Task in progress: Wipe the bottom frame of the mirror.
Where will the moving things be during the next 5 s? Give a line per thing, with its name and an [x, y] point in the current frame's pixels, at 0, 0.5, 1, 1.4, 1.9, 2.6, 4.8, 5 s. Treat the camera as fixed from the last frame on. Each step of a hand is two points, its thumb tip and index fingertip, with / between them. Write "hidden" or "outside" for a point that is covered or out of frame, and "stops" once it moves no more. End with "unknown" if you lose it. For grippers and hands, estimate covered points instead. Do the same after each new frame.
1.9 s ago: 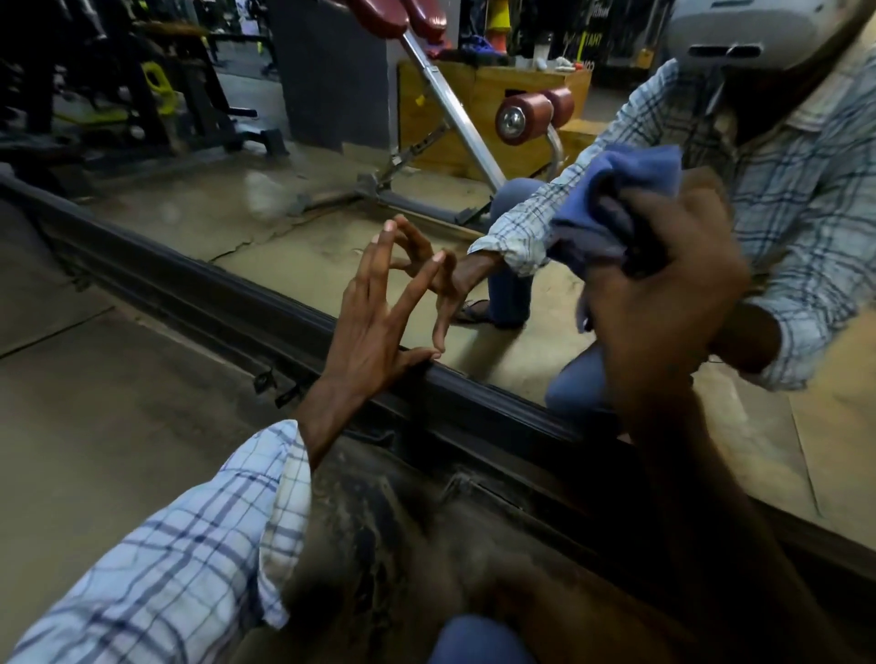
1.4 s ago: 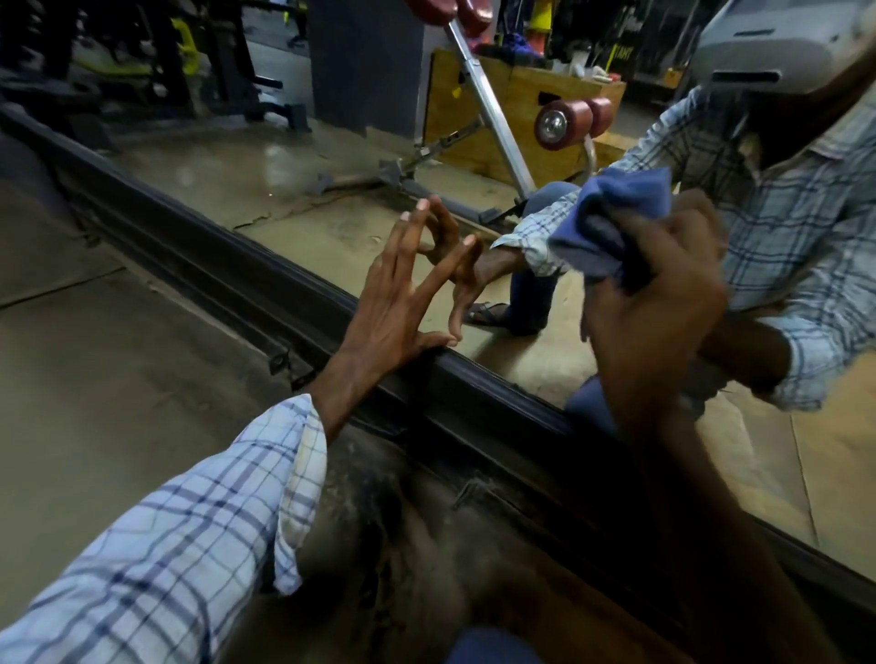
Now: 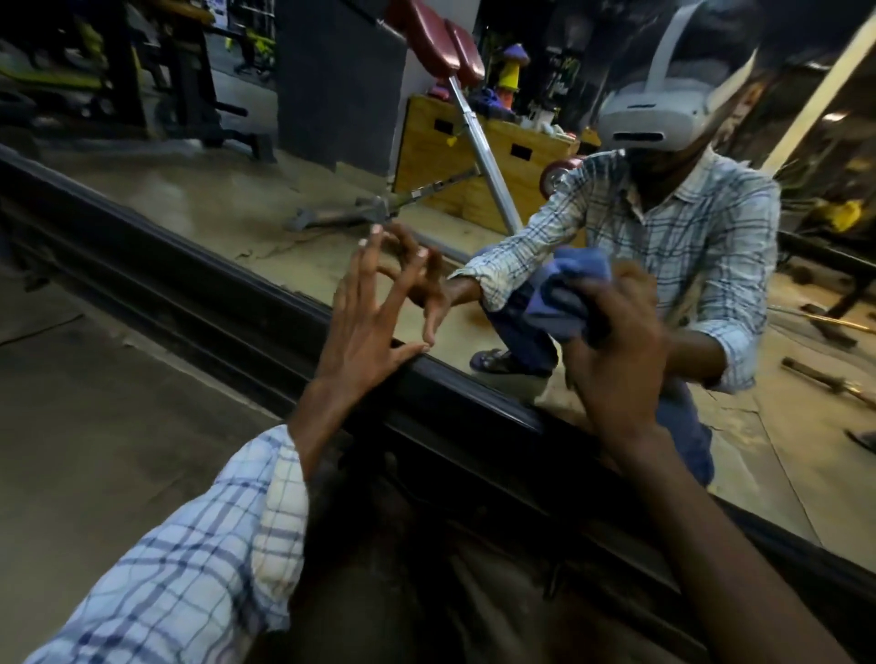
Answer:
blue cleaning cloth: [567, 293] [522, 262] [448, 335] [446, 339] [387, 237] [308, 263] [144, 153] [130, 153]
left hand: [428, 348]/[414, 246] [384, 321]/[363, 209] [367, 310]/[342, 199] [350, 309]/[336, 204] [322, 291]/[296, 189] [287, 281]/[266, 179] [128, 187]/[97, 101] [119, 172]/[89, 101]
right hand: [577, 337]/[574, 292] [527, 309]/[522, 260] [458, 364]/[438, 334] [450, 382]/[440, 335] [392, 270]/[385, 225] [318, 288]/[307, 264] [144, 156]/[155, 149] [133, 168]/[124, 155]

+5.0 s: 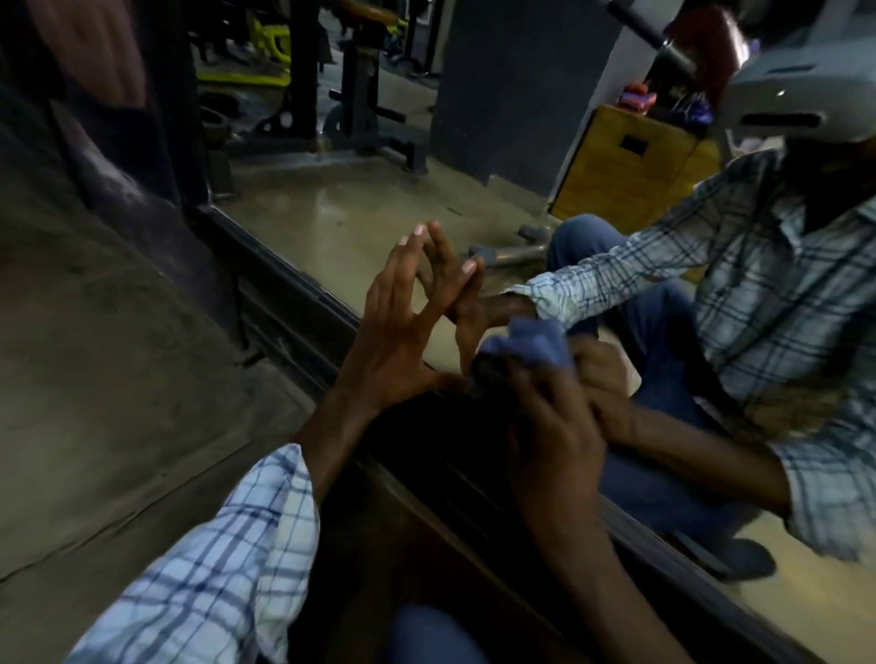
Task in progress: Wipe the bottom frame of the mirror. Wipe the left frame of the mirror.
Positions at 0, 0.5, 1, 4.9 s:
blue cleaning cloth: [523, 356] [431, 356] [358, 298] hidden
left hand: [487, 369]/[460, 260] [419, 337]/[403, 224] [339, 282]/[319, 171] unknown
right hand: [527, 382]/[513, 359] [421, 387]/[413, 359] [353, 325]/[354, 298] unknown

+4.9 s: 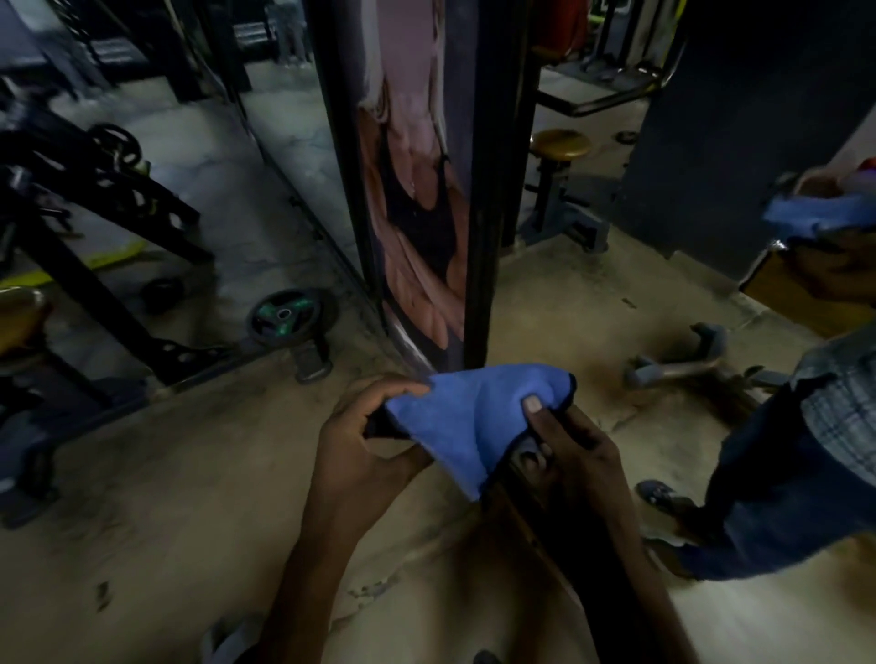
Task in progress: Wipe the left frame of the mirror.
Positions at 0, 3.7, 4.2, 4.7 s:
blue cleaning cloth: [476, 418] [402, 452] [548, 294] outside
left hand: [442, 432]/[428, 393] [368, 472]/[370, 421] [382, 310]/[402, 256] outside

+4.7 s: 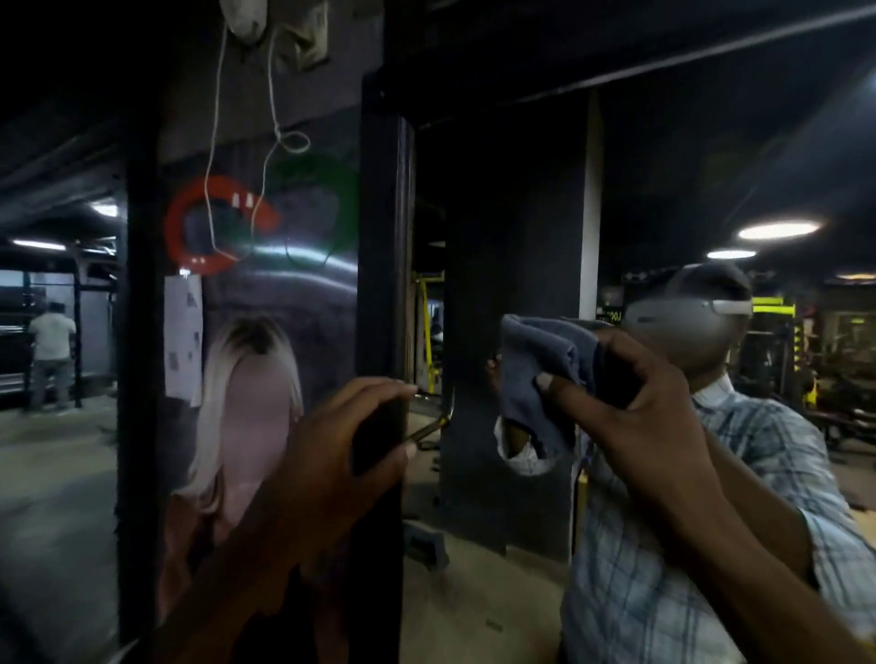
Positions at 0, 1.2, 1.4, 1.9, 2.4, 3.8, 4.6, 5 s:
blue cleaning cloth: [545, 381] [363, 104] [368, 84] [344, 115] [343, 214] [368, 254] [355, 316] [347, 346]
left hand: [413, 450]/[417, 391] [385, 317]/[370, 231] [386, 317]/[372, 234] [382, 320]/[368, 246] [379, 357]/[363, 276] [376, 434]/[365, 345] [369, 480]/[367, 388] [367, 508]/[371, 414]
right hand: [544, 383]/[561, 373] [368, 139]/[369, 124] [365, 90]/[369, 76] [342, 138]/[355, 126] [346, 232]/[343, 221] [370, 280]/[365, 256] [360, 338]/[353, 318] [341, 369]/[350, 355]

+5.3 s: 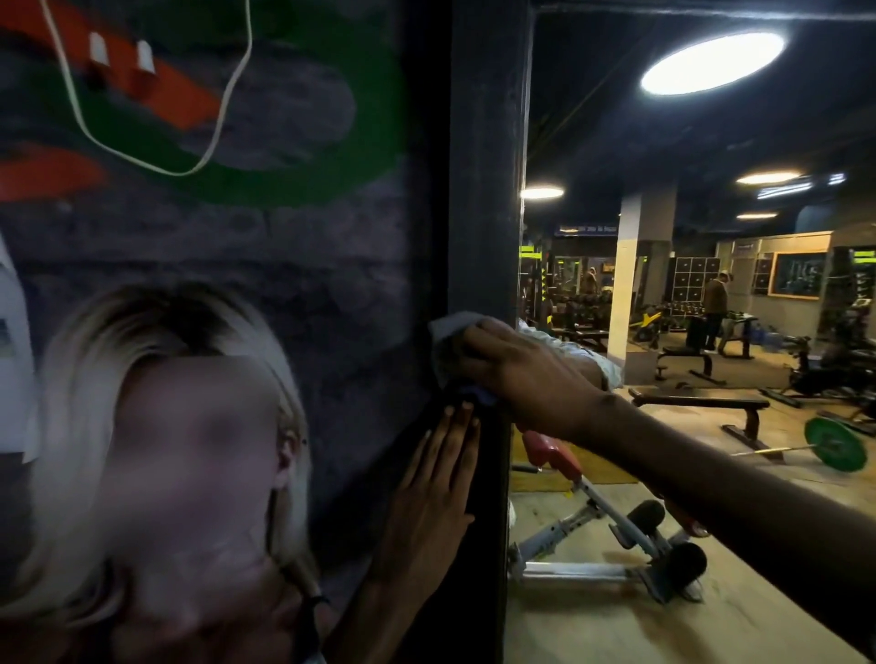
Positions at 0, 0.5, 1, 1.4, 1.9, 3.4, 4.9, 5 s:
blue cleaning cloth: [456, 353] [489, 316] [477, 353] [474, 379] [451, 468] outside outside outside
left hand: [479, 542]/[464, 427] [472, 558]/[460, 446] [484, 565]/[461, 450] [486, 600]/[461, 491] [474, 647]/[456, 547] outside outside outside
right hand: [472, 382]/[450, 361] [498, 348]/[485, 315] [487, 390]/[462, 360] [493, 402]/[467, 375] [459, 495]/[436, 474] outside outside outside

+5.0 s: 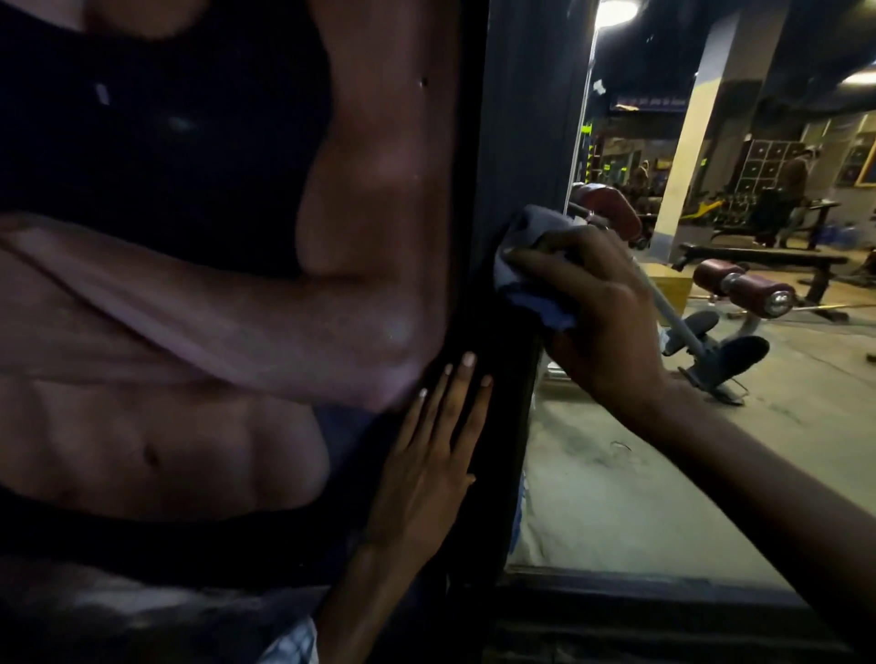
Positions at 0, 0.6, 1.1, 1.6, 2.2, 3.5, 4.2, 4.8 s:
blue cleaning cloth: [534, 264] [501, 399] [490, 496] [469, 572] [471, 606] outside outside outside
left hand: [481, 487]/[474, 373] [459, 557]/[454, 457] [449, 555]/[447, 469] [419, 528]/[448, 468] [448, 560]/[451, 479] [501, 643]/[516, 628] [465, 622]/[474, 604] outside/[502, 656]
right hand: [520, 292]/[518, 252] [490, 413]/[493, 383] [478, 510]/[484, 478] [462, 583]/[456, 557] [459, 623]/[456, 593] outside/[517, 629] outside outside/[511, 658]

